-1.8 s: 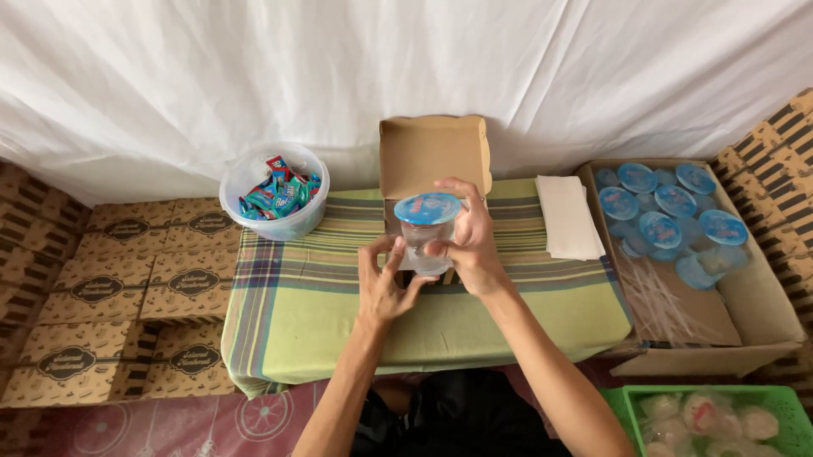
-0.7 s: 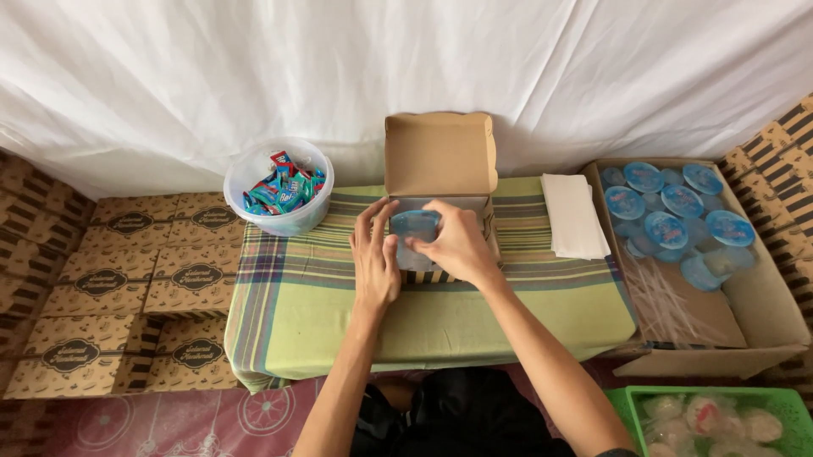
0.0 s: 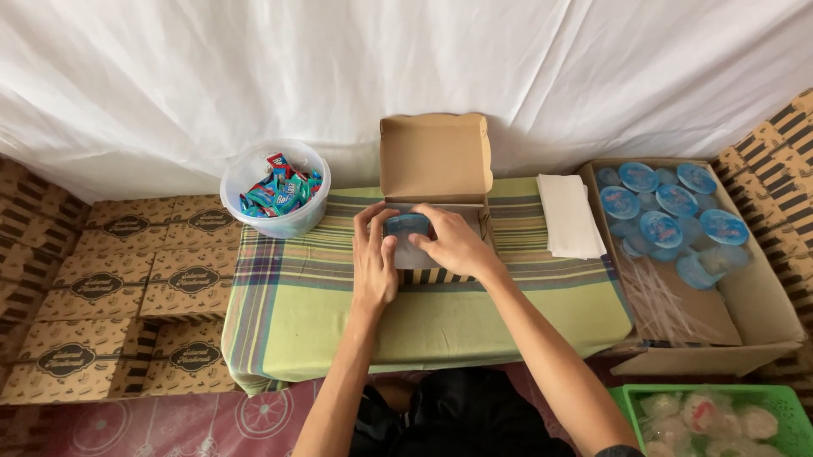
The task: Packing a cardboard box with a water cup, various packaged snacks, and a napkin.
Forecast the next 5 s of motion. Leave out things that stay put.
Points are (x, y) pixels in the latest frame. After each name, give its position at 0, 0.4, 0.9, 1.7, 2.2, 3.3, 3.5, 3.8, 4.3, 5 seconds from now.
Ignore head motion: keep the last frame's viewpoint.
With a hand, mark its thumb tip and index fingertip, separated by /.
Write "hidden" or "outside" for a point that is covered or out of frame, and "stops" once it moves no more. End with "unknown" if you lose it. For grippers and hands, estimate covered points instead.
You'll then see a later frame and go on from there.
patterned cardboard snack box: (436, 231) (437, 231) (437, 229) (459, 222) stops
left hand: (389, 235)/(400, 213) (391, 233)/(400, 214) (391, 237)/(404, 214) (432, 240)/(421, 217) (434, 242)/(422, 220) (433, 240)/(422, 227) (435, 242)/(421, 225) (431, 242)/(422, 222) (435, 243)/(424, 220) (428, 241)/(421, 219)
right hand: (414, 236)/(412, 209) (414, 235)/(406, 211) (444, 230)/(436, 199) (741, 314)/(738, 312) outside outside outside outside outside outside

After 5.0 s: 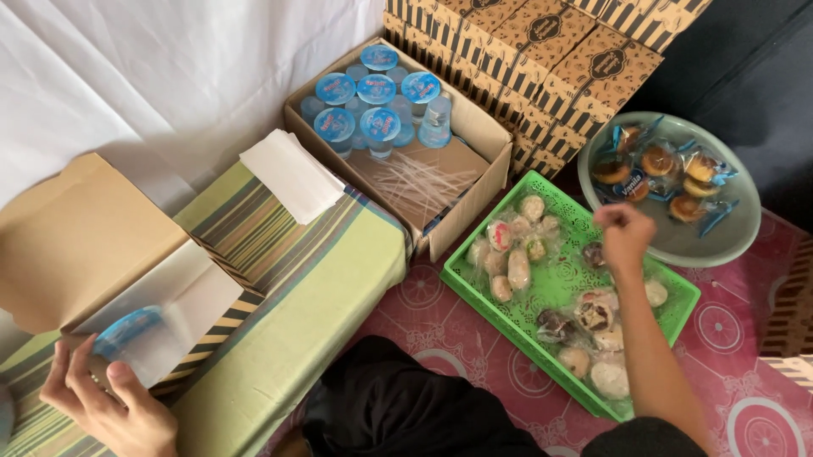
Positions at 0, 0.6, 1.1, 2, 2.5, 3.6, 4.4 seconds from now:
patterned cardboard snack box: (150, 302) (144, 305) (149, 300) (140, 307) (124, 324) (115, 340) (108, 345)
white bun in clear wrapper: (518, 268) (518, 268) (518, 268) (506, 249) (304, 252) (177, 281) (209, 297)
left hand: (114, 365)/(96, 340) (105, 371)/(88, 343) (111, 363)/(92, 340) (102, 372)/(87, 346) (94, 392)/(75, 363) (74, 398)/(55, 366) (68, 404)/(47, 370)
right hand: (608, 227)/(595, 214) (451, 187)/(449, 176) (535, 259)/(530, 258) (519, 260)/(533, 234) (302, 269)/(305, 219) (142, 330)/(117, 304) (180, 347)/(133, 343)

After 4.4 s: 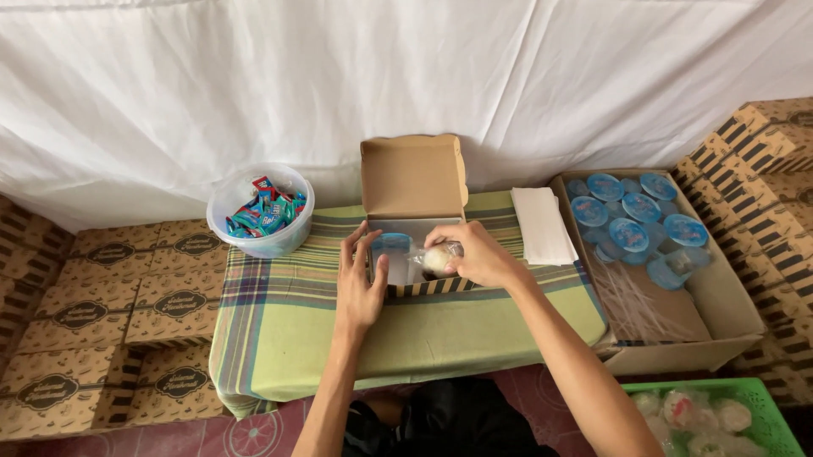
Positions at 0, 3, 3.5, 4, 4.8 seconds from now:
patterned cardboard snack box: (418, 241) hidden hidden (400, 235) (427, 242)
vanilla cake in blue-edged packet: hidden outside outside outside (569, 265)
right hand: (444, 272)/(427, 250) outside outside outside (564, 265)/(571, 236)

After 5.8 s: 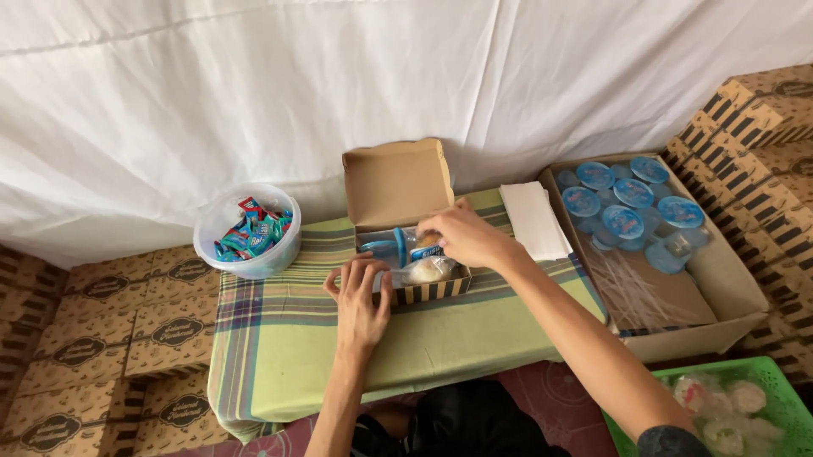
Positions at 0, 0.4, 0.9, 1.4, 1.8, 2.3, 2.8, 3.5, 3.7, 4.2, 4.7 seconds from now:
vanilla cake in blue-edged packet: (422, 244) (417, 245) (424, 243) (425, 241) (432, 217) (439, 238) (446, 273) (451, 218) (428, 218) (422, 241) (419, 241)
right hand: (447, 245)/(424, 240) (437, 239)/(411, 220) (449, 235)/(435, 226) (444, 239)/(432, 228) (444, 212)/(450, 201) (442, 235)/(448, 225) (458, 305)/(450, 305) (456, 222)/(466, 214) (439, 219)/(439, 200) (432, 233)/(420, 221) (435, 224)/(426, 213)

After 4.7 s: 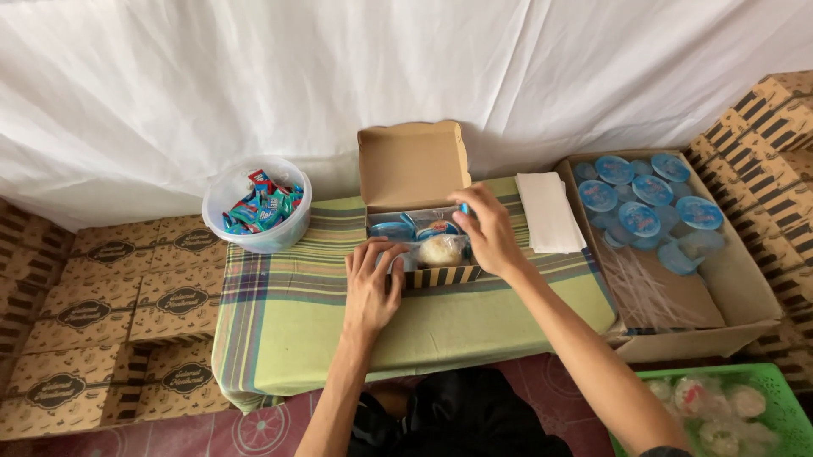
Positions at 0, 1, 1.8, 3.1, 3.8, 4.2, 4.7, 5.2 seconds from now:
patterned cardboard snack box: (420, 228) (420, 231) (422, 230) (422, 242) (424, 239) (424, 241) stops
left hand: (399, 259)/(410, 249) (375, 251)/(382, 235) (357, 211)/(356, 189) (355, 232)/(367, 207) (363, 223)/(370, 207) (369, 234)/(390, 213) (471, 230)/(466, 199) (388, 207)/(389, 218)
right hand: (454, 209)/(445, 197) (460, 267)/(450, 233) (472, 246)/(464, 225) (487, 234)/(469, 213) (480, 236)/(464, 202) (477, 241)/(466, 204) (477, 237)/(461, 220) (472, 245)/(453, 208)

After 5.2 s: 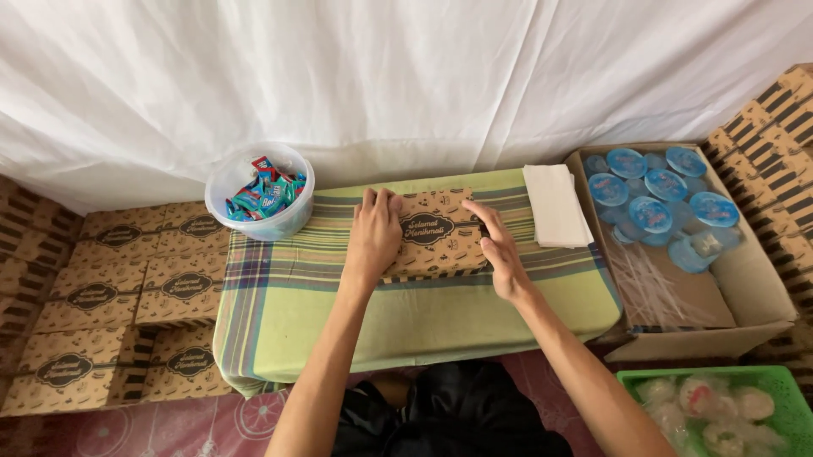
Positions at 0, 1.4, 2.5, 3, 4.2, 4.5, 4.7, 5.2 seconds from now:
patterned cardboard snack box: (429, 235) (404, 224) (157, 376) (167, 364) (173, 351) stops
left hand: (396, 195)/(396, 207) (415, 253)/(327, 251) (133, 404)/(113, 413) (151, 393)/(127, 400) (137, 344)/(103, 345) (267, 268)/(278, 254) (347, 233)/(357, 221) (389, 211)/(393, 188)
right hand: (479, 236)/(462, 198) (504, 220)/(489, 191) (456, 240)/(450, 238) (453, 244)/(452, 232) (453, 244)/(452, 236) (459, 242)/(456, 237) (501, 227)/(501, 225) (556, 206)/(579, 187)

